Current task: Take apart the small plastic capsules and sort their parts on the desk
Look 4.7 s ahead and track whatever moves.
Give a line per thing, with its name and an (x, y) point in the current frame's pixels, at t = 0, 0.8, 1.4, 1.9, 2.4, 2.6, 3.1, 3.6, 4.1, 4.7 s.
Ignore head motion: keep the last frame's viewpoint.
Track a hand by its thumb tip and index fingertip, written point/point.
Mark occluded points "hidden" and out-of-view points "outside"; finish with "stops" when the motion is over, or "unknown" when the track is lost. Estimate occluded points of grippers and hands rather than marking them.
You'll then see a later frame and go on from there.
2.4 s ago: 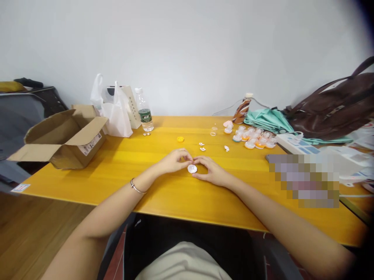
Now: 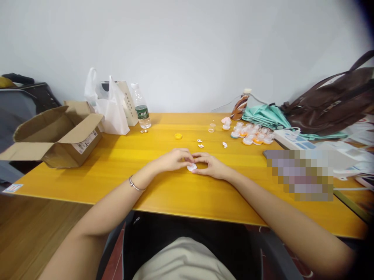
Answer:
left hand: (191, 163)/(193, 164) (195, 168)/(195, 171) (192, 160)/(191, 161) (167, 155)/(168, 156) (173, 158)/(175, 158) (171, 156)/(172, 157) (178, 155)/(178, 153) (193, 165)/(192, 162) stops

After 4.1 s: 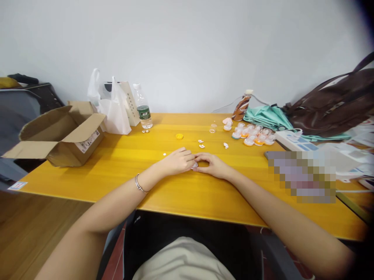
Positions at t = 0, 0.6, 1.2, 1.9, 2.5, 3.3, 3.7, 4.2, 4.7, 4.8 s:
white disc with centre hole: (195, 167) (195, 167) (193, 166) (193, 165) (193, 165) (193, 164) (193, 165) (175, 145) hidden hidden
left hand: (195, 165)/(192, 164) (196, 165)/(193, 164) (193, 162)/(191, 161) (153, 147)/(152, 148) (177, 150)/(176, 148) (193, 168)/(192, 163) (192, 169)/(191, 164) (176, 148)/(173, 146) (184, 144)/(184, 141) (188, 144)/(188, 142)

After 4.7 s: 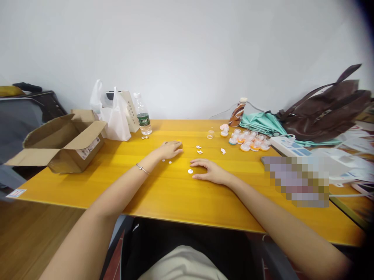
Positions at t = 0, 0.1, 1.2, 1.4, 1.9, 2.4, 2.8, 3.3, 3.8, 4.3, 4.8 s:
small white gear: (190, 171) (190, 171) (190, 171) (190, 171) (190, 171) (151, 147) stops
pale pink capsule base: hidden hidden hidden hidden hidden hidden hidden hidden (243, 146) (230, 162) (189, 171)
clear capsule dome: hidden hidden hidden hidden hidden hidden hidden hidden (244, 143) (231, 158) (188, 168)
left hand: (182, 150)/(183, 147) (186, 149)/(186, 148) (173, 145)/(172, 138) (186, 161)/(187, 156) (193, 170)/(193, 171) (152, 146)/(152, 146) (151, 142)/(152, 141) (161, 147)/(163, 148) (165, 150)/(166, 151) (170, 152)/(171, 153) (196, 179)/(191, 171)
right hand: (193, 177)/(190, 168) (193, 177)/(190, 168) (193, 177)/(190, 167) (193, 178)/(190, 167) (193, 178)/(189, 167) (194, 177)/(190, 167) (194, 175)/(191, 166) (242, 142)/(241, 140) (244, 143)/(248, 143) (227, 157)/(230, 154) (191, 174)/(193, 170)

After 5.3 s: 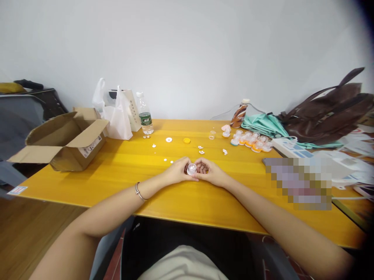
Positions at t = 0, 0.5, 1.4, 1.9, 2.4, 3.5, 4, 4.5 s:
pale pink capsule base: (192, 171) (196, 171) (196, 174) (195, 180) (195, 181) (195, 180) (193, 184) (194, 184)
clear capsule dome: (192, 168) (196, 168) (196, 171) (195, 176) (195, 179) (195, 177) (217, 141) hidden
left hand: (199, 181)/(191, 169) (198, 179)/(190, 174) (197, 181)/(192, 174) (197, 188)/(196, 177) (195, 193)/(198, 179) (195, 192)/(197, 180) (195, 193)/(192, 181) (195, 193)/(193, 180)
right hand: (192, 175)/(195, 168) (191, 173)/(198, 170) (193, 175)/(195, 159) (194, 181)/(191, 169) (193, 188)/(191, 171) (192, 184)/(192, 174) (217, 139)/(219, 135) unknown

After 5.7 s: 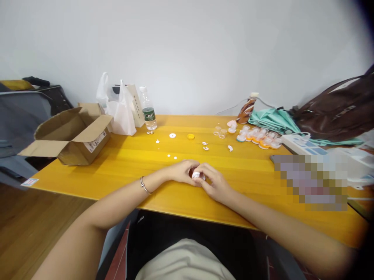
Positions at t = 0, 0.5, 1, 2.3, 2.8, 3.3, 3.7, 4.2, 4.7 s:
white toy mechanism: (196, 175) (200, 166) (206, 160) (201, 160) (200, 162) (201, 164) (202, 164) (201, 158) (199, 157)
left hand: (200, 186)/(198, 176) (198, 188)/(200, 176) (203, 167)/(208, 158) (201, 166)/(203, 160) (201, 167)/(199, 164) (200, 167)/(200, 163) (201, 168)/(200, 165) (200, 164)/(199, 157) (200, 161)/(199, 155)
right hand: (198, 176)/(195, 175) (198, 172)/(198, 169) (207, 164)/(202, 166) (205, 159)/(203, 157) (204, 165)/(199, 162) (201, 160)/(202, 163) (202, 159)/(204, 164) (206, 154)/(205, 155) (204, 165)/(204, 164)

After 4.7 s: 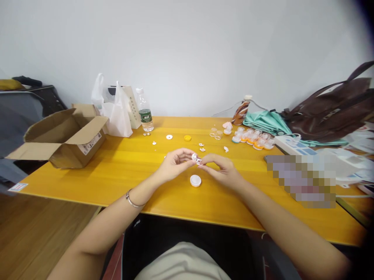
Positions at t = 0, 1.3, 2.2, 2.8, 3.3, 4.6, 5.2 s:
small white plastic clip: (199, 162) (203, 165) (206, 147) stops
right hand: (201, 167)/(201, 165) (208, 165)/(207, 167) (207, 148)/(204, 149) (200, 164)/(198, 169) (194, 167)/(196, 167) (197, 160)/(195, 160) (197, 160)/(193, 159)

